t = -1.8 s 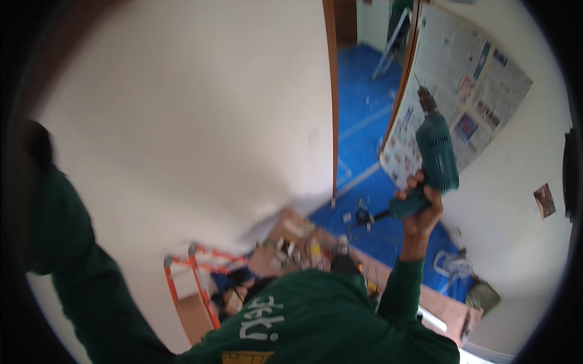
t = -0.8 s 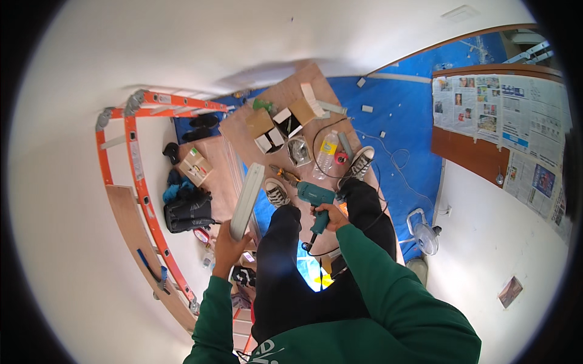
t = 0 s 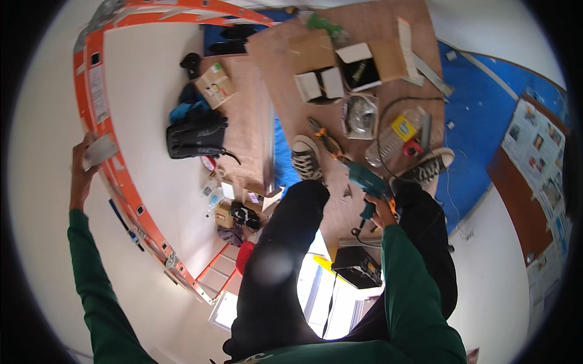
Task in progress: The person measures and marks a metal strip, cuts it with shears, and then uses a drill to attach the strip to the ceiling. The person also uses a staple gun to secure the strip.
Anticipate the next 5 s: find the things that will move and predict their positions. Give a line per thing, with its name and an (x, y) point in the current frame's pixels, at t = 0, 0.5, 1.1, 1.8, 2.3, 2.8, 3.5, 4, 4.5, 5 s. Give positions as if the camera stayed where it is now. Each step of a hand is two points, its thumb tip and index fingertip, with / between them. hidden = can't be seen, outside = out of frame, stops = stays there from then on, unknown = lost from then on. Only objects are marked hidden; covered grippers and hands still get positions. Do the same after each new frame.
long grey metal strip: (98, 152) (86, 158) (90, 154) stops
small silver rivet: hidden hidden hidden hidden (344, 145) (404, 190) hidden hidden hidden hidden
left hand: (99, 163)/(90, 134) (96, 162)/(75, 147) (255, 230)/(240, 209) (308, 216)/(302, 187) (328, 171)/(333, 145) (376, 199)/(378, 193) (402, 311)/(408, 313) (405, 303)/(411, 299) (407, 279)/(413, 274) (167, 232)/(165, 226)
right hand: (366, 197)/(369, 190) (372, 160)/(375, 156) (365, 113)/(368, 115) (362, 115)/(364, 116) (354, 138)/(353, 140) (412, 202)/(406, 195) (365, 218)/(374, 216) (348, 241)/(353, 236) (435, 223)/(440, 215) (421, 228)/(425, 214)

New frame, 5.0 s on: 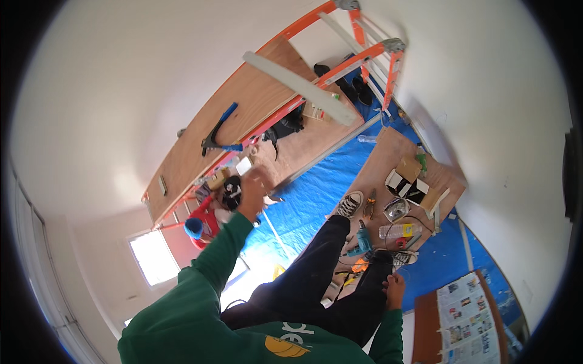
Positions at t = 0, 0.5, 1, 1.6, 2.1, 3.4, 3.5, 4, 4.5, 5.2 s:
black rivet gun with blue handles: (217, 135) (210, 136) (208, 163) (398, 224) (287, 318) outside outside outside outside hidden
small silver rivet: hidden hidden hidden hidden (220, 257) outside outside hidden hidden hidden
left hand: (268, 174)/(266, 168) (230, 140)/(232, 138) (226, 202)/(231, 200) (301, 249)/(309, 241) (215, 269)/(226, 250) (130, 356)/outside outside unknown
right hand: (390, 276)/(392, 273) (413, 270)/(416, 266) (318, 179)/(341, 158) (433, 210)/(426, 229) (354, 300)/(364, 267) (367, 345)/(379, 311) (366, 356)/(381, 315) outside/(379, 337) outside/(379, 358) unknown

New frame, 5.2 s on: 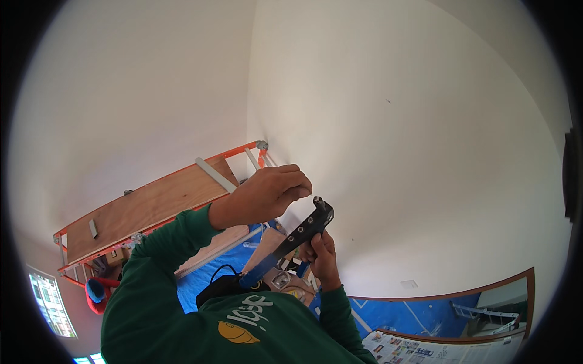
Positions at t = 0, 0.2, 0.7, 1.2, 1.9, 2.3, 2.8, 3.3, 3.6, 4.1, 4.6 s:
black rivet gun with blue handles: (308, 229) (310, 229) (311, 227) (317, 224) (332, 222) (355, 222) (367, 240) (369, 246) (371, 249) (373, 254) (352, 255)
small silver rivet: (312, 194) (316, 195) (319, 193) (320, 194) (333, 190) hidden hidden hidden hidden hidden (365, 223)
left hand: (303, 192)/(306, 190) (309, 194)/(311, 192) (313, 193)/(315, 191) (309, 193)/(314, 192) (320, 185)/(321, 185) (329, 210)/(324, 210) (339, 235)/(338, 230) (345, 244)/(342, 240) (348, 240)/(341, 241) (362, 244)/(358, 242) (359, 221)/(360, 219)
right hand: (318, 233)/(304, 235) (320, 233)/(306, 234) (321, 231)/(306, 233) (324, 229)/(318, 227) (336, 231)/(330, 228) (370, 229)/(346, 236) (381, 245)/(355, 247) (379, 252)/(357, 256) (383, 250)/(359, 252) (392, 258)/(366, 253) (366, 258)/(347, 262)

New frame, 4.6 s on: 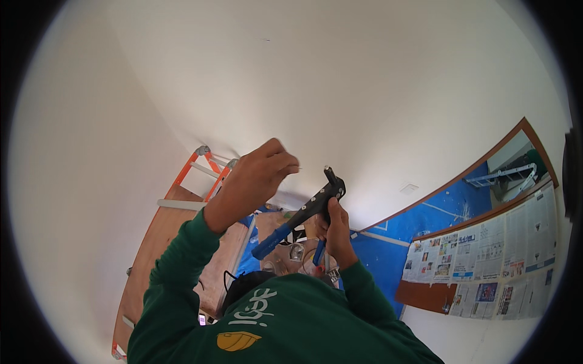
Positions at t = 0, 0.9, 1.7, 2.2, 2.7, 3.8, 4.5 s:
long grey metal strip: (187, 206) (187, 206) (187, 206) (187, 206) (187, 206) (199, 210) outside
black rivet gun with blue handles: (318, 202) (315, 213) (325, 209) (339, 212) (327, 191) (346, 279) (489, 225)
small silver rivet: (300, 168) (320, 176) (333, 174) (329, 158) (325, 143) hidden hidden
left hand: (292, 171)/(292, 168) (314, 171)/(315, 171) (326, 170)/(325, 171) (353, 186)/(354, 172) (308, 209)/(298, 201) (204, 210)/(206, 206) unknown
right hand: (333, 197)/(319, 210) (329, 206)/(317, 215) (337, 205)/(326, 214) (355, 204)/(338, 213) (346, 195)/(315, 174) (354, 280)/(340, 278) (499, 249)/(489, 202)

